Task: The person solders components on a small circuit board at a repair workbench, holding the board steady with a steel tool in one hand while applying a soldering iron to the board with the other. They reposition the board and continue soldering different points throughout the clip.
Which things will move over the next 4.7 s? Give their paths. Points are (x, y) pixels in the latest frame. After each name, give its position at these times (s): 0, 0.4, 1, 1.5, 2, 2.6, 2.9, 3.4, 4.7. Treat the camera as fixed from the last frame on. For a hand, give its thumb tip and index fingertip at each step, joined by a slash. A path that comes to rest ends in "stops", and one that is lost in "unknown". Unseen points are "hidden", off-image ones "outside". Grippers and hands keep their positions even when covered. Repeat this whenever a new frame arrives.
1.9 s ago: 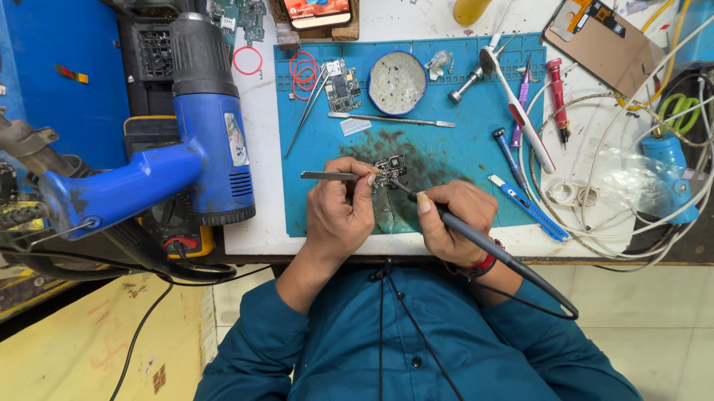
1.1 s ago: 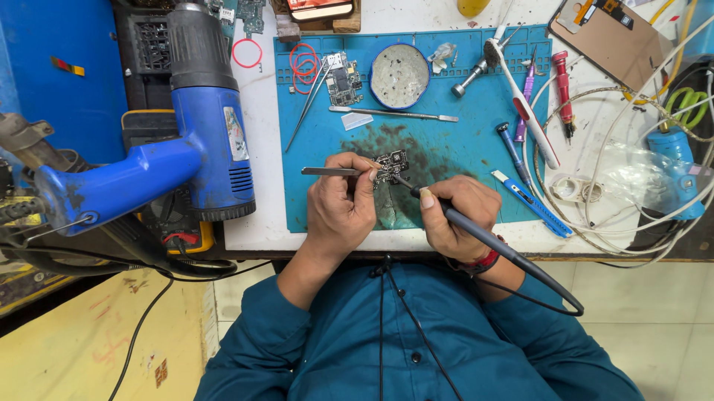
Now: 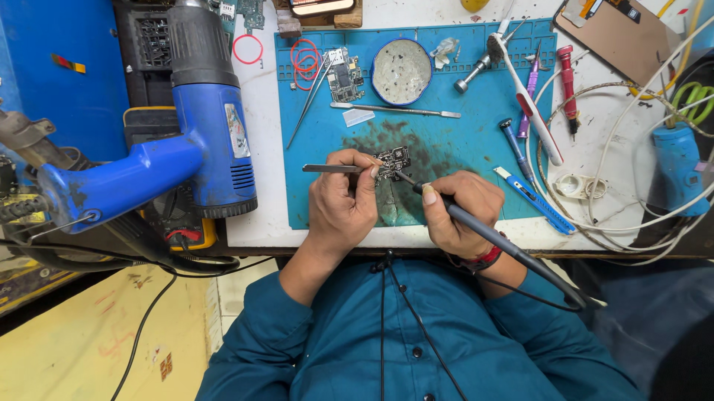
grey soldering iron: (477, 226) (477, 225) (478, 226) (477, 226) (477, 226) (479, 225) (480, 225) (480, 226) (432, 188)
flat steel tweezers: (339, 168) (340, 169) (340, 168) (340, 168) (340, 168) (338, 166) (338, 167) (338, 166) (339, 147)
left hand: (374, 167)/(365, 160) (374, 165)/(366, 159) (375, 165)/(366, 158) (374, 165)/(366, 159) (375, 165)/(365, 158) (371, 164)/(362, 157) (372, 164)/(364, 157) (371, 165)/(363, 158) (375, 145)/(364, 141)
right hand: (427, 185)/(434, 192) (427, 184)/(433, 191) (426, 186)/(433, 191) (424, 186)/(430, 191) (423, 186)/(430, 191) (423, 185)/(429, 189) (423, 185)/(430, 189) (424, 184)/(431, 189) (418, 171)/(414, 137)

